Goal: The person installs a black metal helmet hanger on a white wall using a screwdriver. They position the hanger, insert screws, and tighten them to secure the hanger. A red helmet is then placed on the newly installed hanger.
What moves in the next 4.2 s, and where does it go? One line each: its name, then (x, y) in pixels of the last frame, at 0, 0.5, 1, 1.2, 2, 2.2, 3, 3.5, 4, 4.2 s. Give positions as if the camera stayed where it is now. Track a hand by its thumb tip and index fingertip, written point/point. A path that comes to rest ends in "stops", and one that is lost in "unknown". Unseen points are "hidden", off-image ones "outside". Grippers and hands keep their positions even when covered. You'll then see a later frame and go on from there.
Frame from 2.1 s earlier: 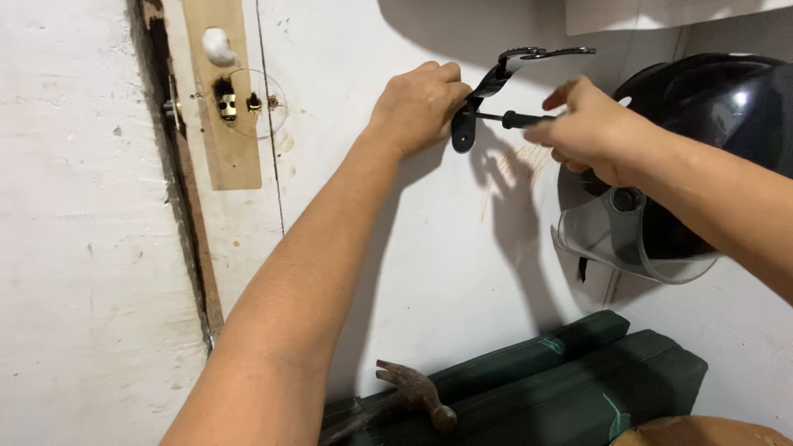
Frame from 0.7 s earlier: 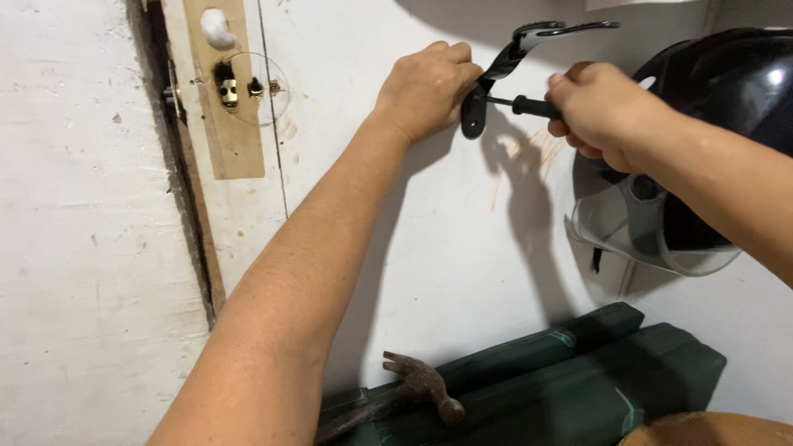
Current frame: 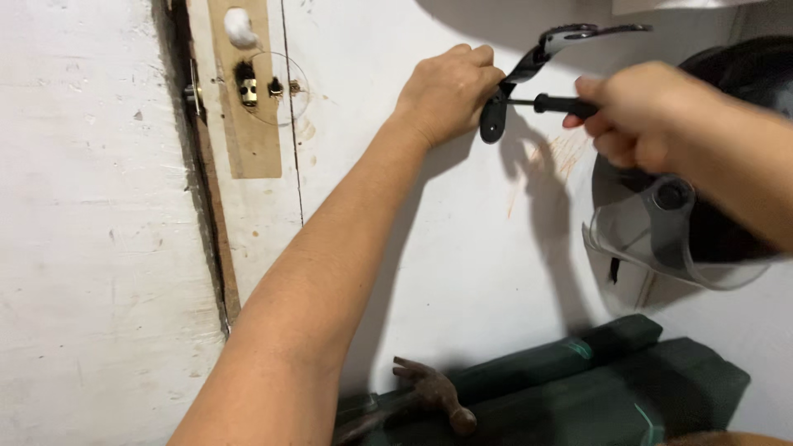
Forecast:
black-handled screwdriver: (550, 104) (549, 102) (553, 110) (545, 106) (548, 106) (539, 112) (540, 112) (542, 110) (541, 110) (534, 115)
right hand: (567, 110)/(572, 120) (591, 108)/(584, 85) (565, 105)/(569, 119) (559, 125)/(583, 106) (588, 125)/(587, 112) (543, 107)/(579, 113) (570, 108)/(572, 101) (586, 130)/(580, 115) (552, 109)/(570, 106) (581, 134)/(571, 117)

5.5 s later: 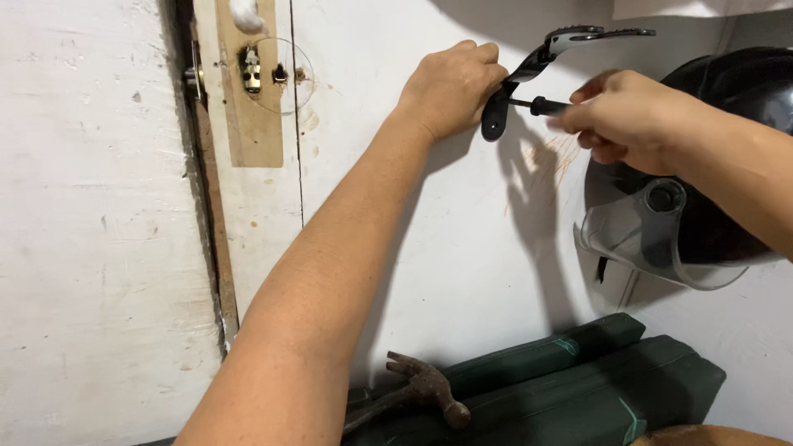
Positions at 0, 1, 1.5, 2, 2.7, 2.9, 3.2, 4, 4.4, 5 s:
black-handled screwdriver: (545, 108) (536, 107) (540, 109) (540, 106) (533, 99) (531, 111) (525, 117) (772, 268) outside outside
black metal helmet hanger: (533, 64) (530, 66) (528, 67) (527, 63) (528, 65) (526, 66) (527, 74) (507, 89) (534, 67) (531, 51)
left hand: (494, 90)/(492, 89) (495, 91)/(490, 93) (492, 92)/(488, 92) (490, 88)/(485, 89) (491, 93)/(488, 91) (489, 94)/(485, 92) (492, 101)/(488, 97) (503, 105)/(500, 46) (536, 77)/(537, 67) (427, 379)/(430, 383)
right hand: (552, 118)/(565, 108) (552, 126)/(557, 122) (545, 127)/(558, 102) (544, 118)/(549, 119) (545, 76)/(544, 111) (534, 134)/(550, 117) (536, 126)/(560, 137) outside/(745, 278) outside outside

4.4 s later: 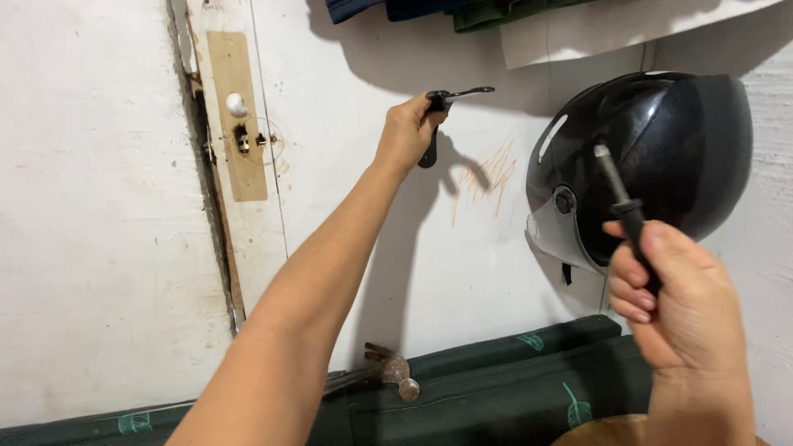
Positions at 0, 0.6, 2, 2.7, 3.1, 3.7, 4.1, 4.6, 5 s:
black-handled screwdriver: (629, 216) (630, 222) (612, 279) (499, 207) (489, 182) (447, 147) (441, 147) (453, 150) (465, 141)
left hand: (443, 115)/(443, 108) (389, 348)/(392, 353) (500, 295)/(515, 279) (423, 142)/(422, 139) (422, 144)/(421, 140) (420, 149)/(427, 142) (418, 149)/(427, 142) (419, 150)/(427, 144) (411, 160)/(419, 146)
right hand: (656, 225)/(618, 229) (650, 232)/(616, 237) (626, 290)/(621, 302) (504, 214)/(508, 224) (492, 193)/(500, 197) (450, 156)/(468, 159) (465, 158)/(458, 143) (454, 158)/(469, 160) (475, 152)/(487, 148)

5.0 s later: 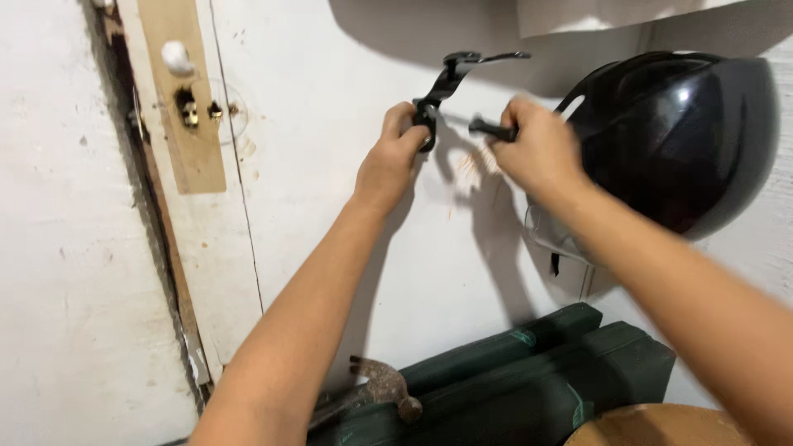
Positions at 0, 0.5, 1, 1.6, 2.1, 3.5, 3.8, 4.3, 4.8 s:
black-handled screwdriver: (481, 128) (453, 123) (490, 140) (539, 65) (545, 56) (491, 138) (472, 118) stops
small silver screw: (433, 138) (431, 140) (432, 146) (426, 141) (429, 145) (416, 129) (412, 132) (416, 133) (423, 135)
left hand: (415, 153)/(425, 136) (425, 147)/(425, 136) (429, 158)/(429, 144) (426, 149)/(423, 143) (426, 153)/(423, 145) (414, 132)/(415, 130) (410, 137)/(410, 136) (414, 138)/(414, 135) (419, 139)/(419, 134)
right hand: (494, 141)/(508, 135) (432, 144)/(440, 147) (465, 152)/(467, 147) (486, 65)/(485, 55) (486, 59)/(485, 51) (463, 159)/(466, 165) (442, 138)/(438, 136) (446, 136)/(438, 135) (448, 136)/(442, 134)

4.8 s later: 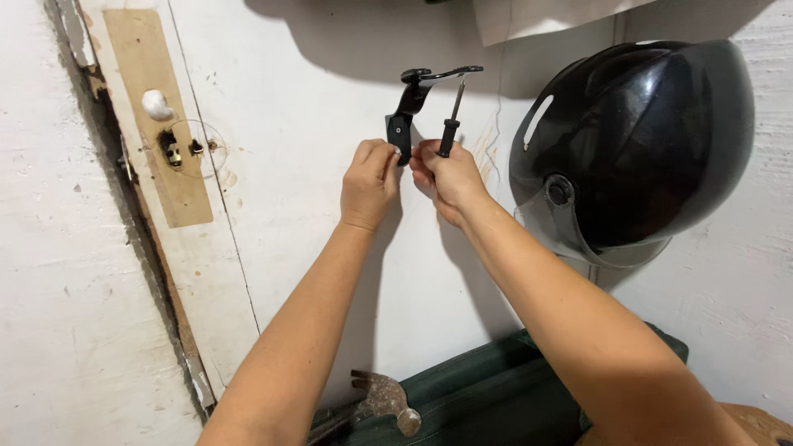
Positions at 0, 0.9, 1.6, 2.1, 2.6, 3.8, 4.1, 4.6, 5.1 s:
black-handled screwdriver: (450, 129) (441, 162) (417, 148) (429, 137) (427, 142) (416, 158) (499, 134) (499, 207) (491, 201)
left hand: (395, 155)/(394, 151) (398, 148)/(397, 146) (398, 151)/(398, 146) (397, 150)/(398, 142) (401, 148)/(401, 143) (391, 166)/(389, 160) (391, 157)/(391, 155) (400, 181)/(396, 175) (401, 161)/(398, 160)
right hand: (423, 149)/(417, 147) (447, 177)/(454, 167) (448, 157)/(432, 141) (446, 144)/(447, 134) (461, 147)/(438, 132) (418, 149)/(432, 163) (513, 131)/(518, 155) (512, 206)/(513, 228) (502, 202)/(505, 225)

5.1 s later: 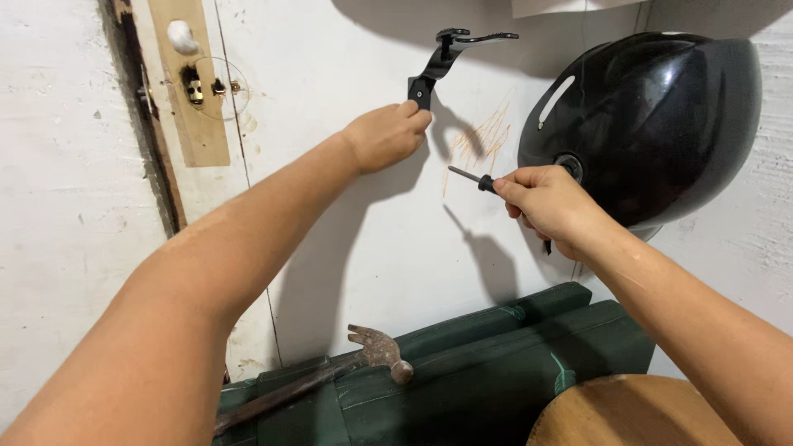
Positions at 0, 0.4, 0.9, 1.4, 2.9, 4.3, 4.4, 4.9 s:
black-handled screwdriver: (487, 183) (487, 154) (479, 151) (475, 143) (466, 154) (453, 142) stops
left hand: (410, 139)/(407, 139) (436, 146)/(443, 149) (432, 137)/(440, 136) stops
right hand: (497, 185)/(497, 207) (492, 161)/(492, 167) (486, 158)/(491, 157) (482, 150)/(487, 149) (468, 144)/(473, 160) (470, 163)/(484, 146) (469, 159)/(486, 145) (483, 146)/(482, 139)

